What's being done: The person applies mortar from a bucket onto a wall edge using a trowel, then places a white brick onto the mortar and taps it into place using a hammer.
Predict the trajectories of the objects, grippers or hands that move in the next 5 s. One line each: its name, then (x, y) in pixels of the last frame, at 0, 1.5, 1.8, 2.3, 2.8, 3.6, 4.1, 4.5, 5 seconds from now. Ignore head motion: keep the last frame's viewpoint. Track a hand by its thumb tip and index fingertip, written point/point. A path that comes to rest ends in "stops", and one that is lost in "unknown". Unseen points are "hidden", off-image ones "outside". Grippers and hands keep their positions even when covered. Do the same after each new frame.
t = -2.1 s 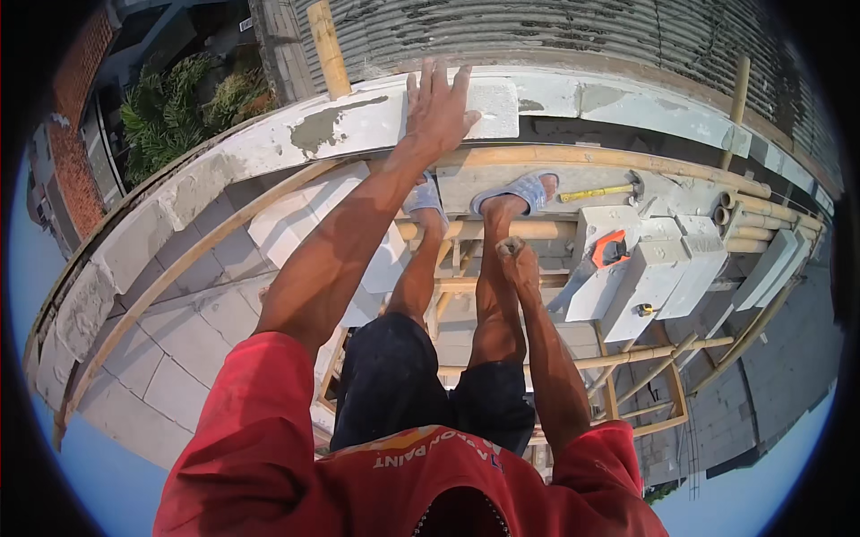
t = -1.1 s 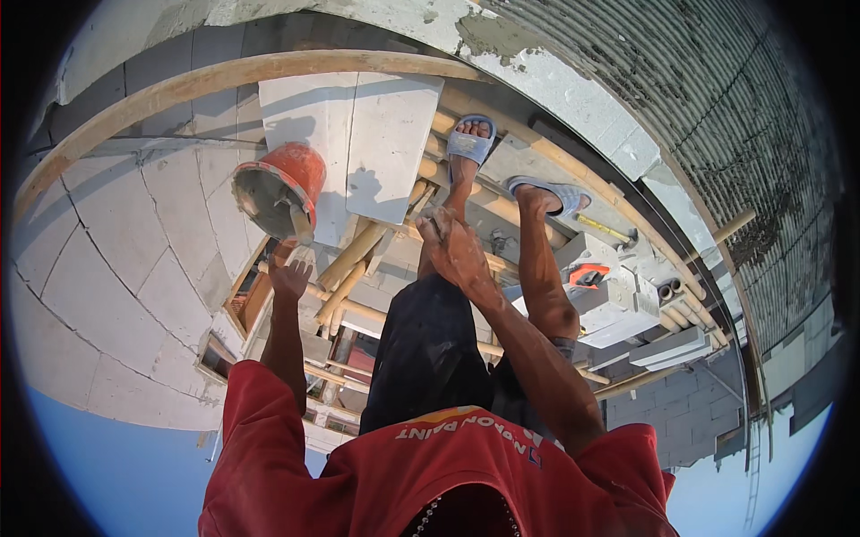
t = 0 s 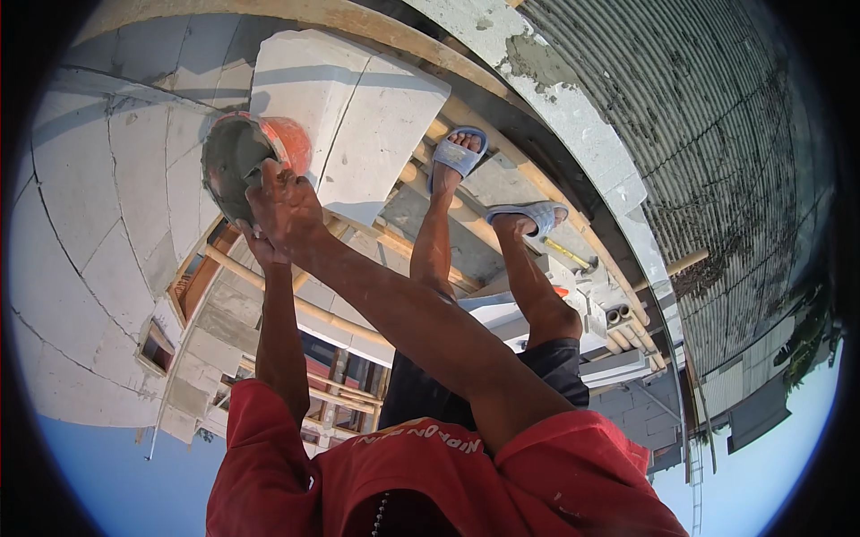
orange mortar bucket: (253, 162) (512, 190) (513, 186) (511, 187) (523, 199) stops
wooden-handled trowel: (258, 170) (522, 245) (517, 250) (594, 201) (622, 213) (512, 218) (557, 262) (622, 233) (643, 255)
left hand: (242, 221)/(262, 203) (523, 184)/(520, 164) (537, 186)/(537, 164) (532, 185)/(525, 167) (539, 202)/(530, 191) (553, 212)/(535, 192) (552, 205)/(533, 180) (555, 203)/(537, 190) (548, 213)/(531, 202)
right hand: (264, 204)/(259, 183) (531, 270)/(521, 264) (520, 285)/(501, 276) (578, 230)/(592, 226) (601, 228)/(613, 228) (512, 238)/(509, 235) (551, 295)/(543, 279) (606, 257)/(617, 253) (628, 268)/(636, 265)

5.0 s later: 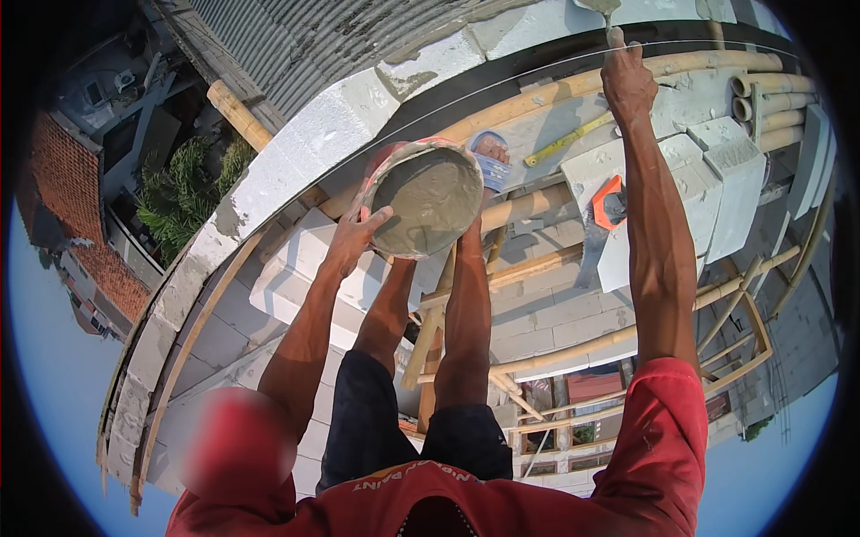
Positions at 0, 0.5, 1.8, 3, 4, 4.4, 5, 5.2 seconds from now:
orange mortar bucket: (423, 197) (432, 195) (471, 179) (455, 197) (401, 213) (396, 220) (398, 212) (414, 227)
wooden-handled trowel: (606, 16) (546, 200) (615, 38) (520, 225) (596, 88) (604, 38) (505, 118) (555, 202)
left hand: (391, 209)/(379, 220) (392, 230)/(388, 231) (431, 210)/(418, 201) (411, 237)/(402, 202) (352, 244)/(353, 229) (353, 252)/(352, 232) (355, 246)/(354, 237) (366, 252)/(363, 249)
right hand: (615, 57)/(616, 39) (549, 250)/(561, 229) (624, 86)/(630, 62) (511, 280)/(529, 262) (543, 97)/(556, 85) (564, 48)/(588, 50) (461, 137)/(488, 137) (499, 206)/(522, 203)

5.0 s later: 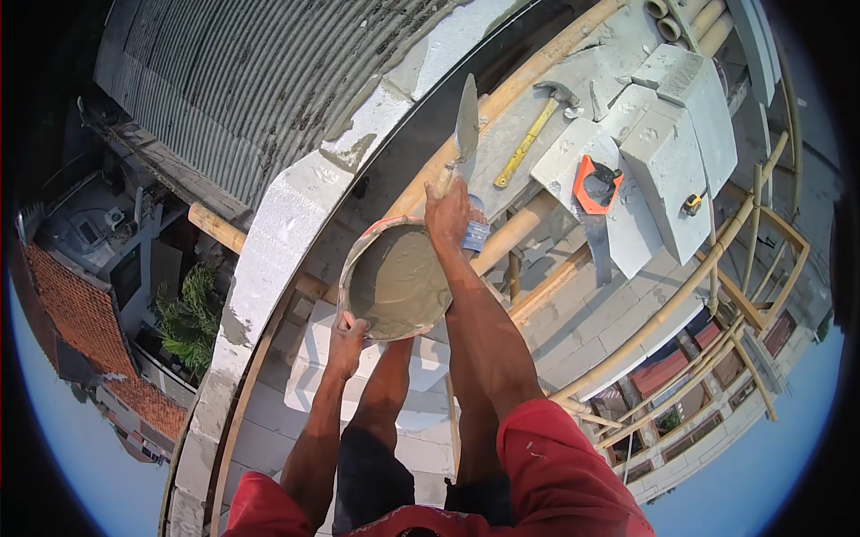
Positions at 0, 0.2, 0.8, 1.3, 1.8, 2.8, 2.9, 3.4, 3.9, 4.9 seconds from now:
orange mortar bucket: (396, 278) (414, 287) (417, 255) (407, 258) (387, 291) (373, 308) (379, 311) (381, 321) (375, 317) (380, 312)
wooden-handled trowel: (462, 150) (539, 210) (469, 255) (471, 268) (490, 74) (472, 230) (475, 204) (466, 121) (446, 88) (458, 125)
left hand: (365, 323)/(362, 314) (375, 326)/(372, 323) (388, 301)/(382, 282) (368, 301)/(368, 298) (353, 340)/(351, 333) (346, 361)/(344, 347) (354, 363)/(350, 348) (360, 375)/(354, 362) (355, 374)/(348, 360) (361, 366)/(355, 351)
right hand: (429, 185)/(455, 175) (486, 236)/(509, 225) (469, 288)/(482, 279) (490, 293)/(477, 297) (467, 99)/(482, 91) (483, 256)/(465, 252) (485, 230)/(463, 225) (427, 151)/(443, 142) (422, 127)/(436, 114) (422, 138)/(437, 137)

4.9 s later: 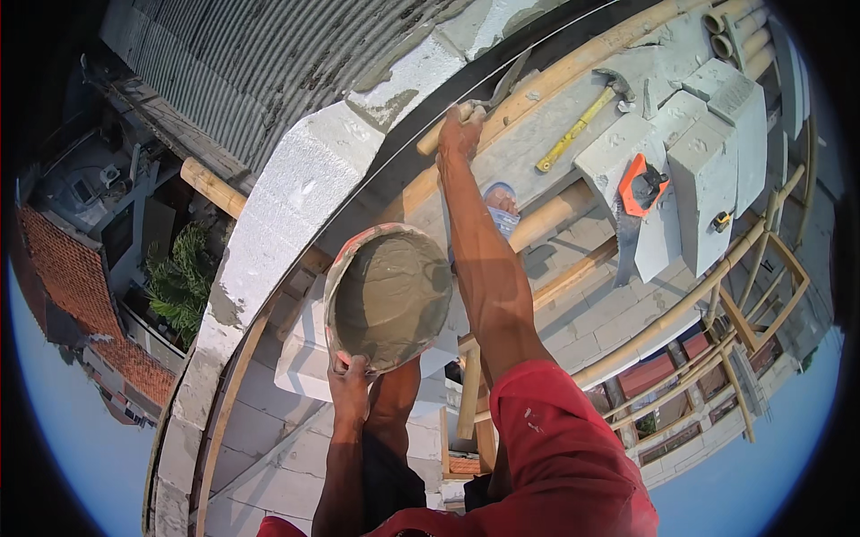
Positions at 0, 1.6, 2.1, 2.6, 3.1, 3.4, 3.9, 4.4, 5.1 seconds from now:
orange mortar bucket: (390, 297) (385, 297) (358, 323) (373, 308) (397, 291) (387, 286) (395, 306) (415, 291) (422, 281)
wooden-handled trowel: (494, 97) (511, 179) (457, 136) (455, 342) (453, 323) (503, 298) (480, 124) (472, 95) (496, 68)
left hand: (365, 358)/(358, 340) (352, 353)/(349, 342) (328, 384)/(325, 376) (348, 365)/(346, 353) (357, 346)/(355, 328) (356, 343)/(355, 326) (369, 369)/(362, 349) (388, 357)/(381, 340) (395, 351)/(393, 343)
right hand: (454, 105)/(470, 106) (502, 237)/(511, 214) (450, 173)/(471, 156) (491, 374)/(494, 353) (475, 356)/(479, 354) (517, 355)/(518, 315) (504, 162)/(509, 156) (501, 105)/(498, 112) (520, 70)/(527, 78)

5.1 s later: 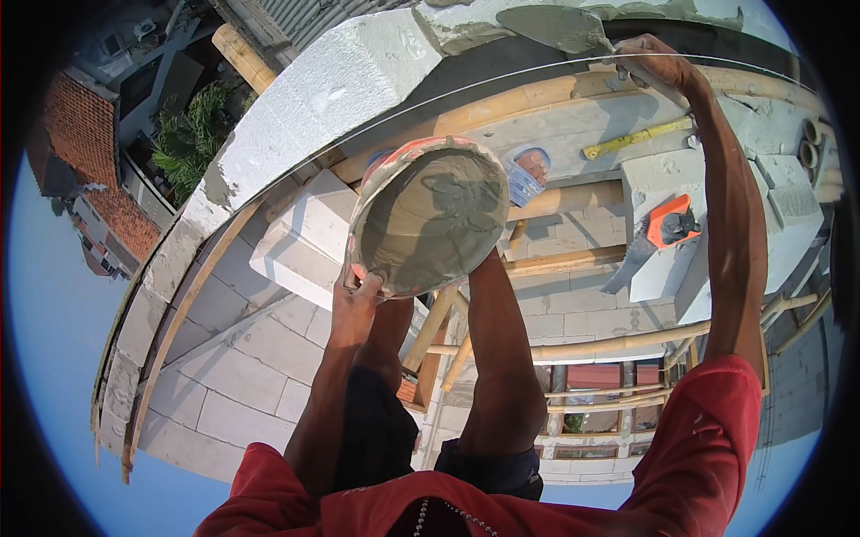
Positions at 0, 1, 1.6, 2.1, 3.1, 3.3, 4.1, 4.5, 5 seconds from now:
orange mortar bucket: (429, 216) (450, 233) (390, 212) (360, 219) (372, 228) (377, 227) (390, 233) (403, 234) (504, 209)
wooden-handled trowel: (591, 42) (510, 250) (506, 115) (463, 123) (488, 130) (441, 72) (453, 154) (511, 317) (563, 291)
left hand: (378, 276)/(378, 268) (378, 282)/(378, 242) (340, 258)/(341, 238) (314, 266)/(310, 268) (325, 276)/(325, 267) (328, 273)/(329, 263) (338, 276)/(330, 275) (350, 283)/(348, 244) (423, 257)/(424, 239)
right hand: (616, 58)/(618, 67) (513, 287)/(521, 296) (490, 169)/(490, 158) (451, 190)/(462, 171) (511, 150)/(467, 149) (482, 73)/(441, 96) (494, 167)/(460, 197) (515, 357)/(517, 351) (554, 339)/(550, 328)

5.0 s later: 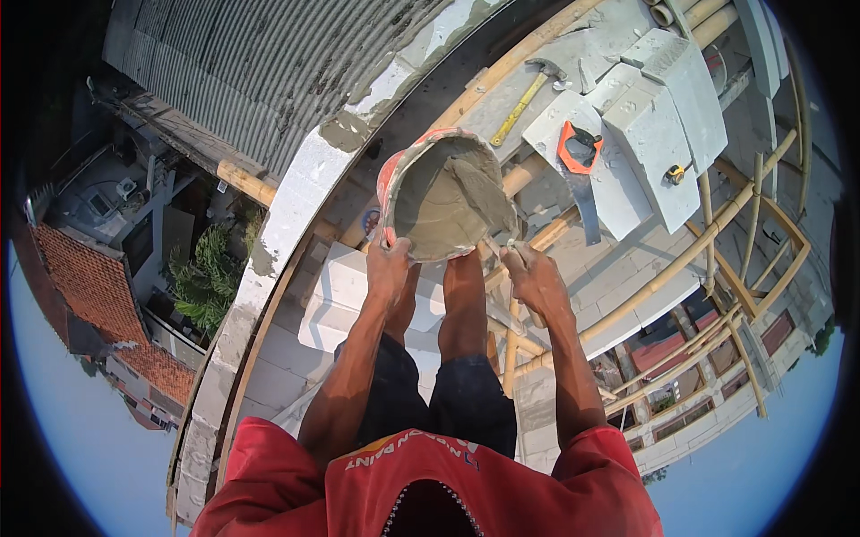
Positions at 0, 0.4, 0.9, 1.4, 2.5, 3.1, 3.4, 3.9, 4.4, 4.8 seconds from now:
orange mortar bucket: (442, 195) (434, 195) (403, 226) (418, 216) (422, 215) (406, 221) (385, 243) (375, 251) (390, 241) (365, 252)
wooden-handled trowel: (500, 222) (546, 72) (520, 22) outside (514, 204) (482, 221) (425, 144) (387, 172) (422, 281) (382, 275)
left hand: (406, 243)/(405, 235) (398, 242)/(397, 228) (376, 273)/(371, 261) (389, 268)/(384, 253) (399, 270)/(391, 253) (379, 274)/(376, 258) (361, 287)/(358, 272) (359, 297)/(358, 287) (366, 287)/(361, 269) (353, 299)/(342, 281)
right hand: (509, 252)/(512, 255) (540, 103)/(524, 96) (493, 41)/(506, 41) (549, 12)/(557, 7) (538, 231)/(536, 235) (500, 258)/(496, 250) (433, 179)/(438, 168) (391, 223)/(400, 201) (428, 293)/(433, 304) (420, 280)/(439, 273)

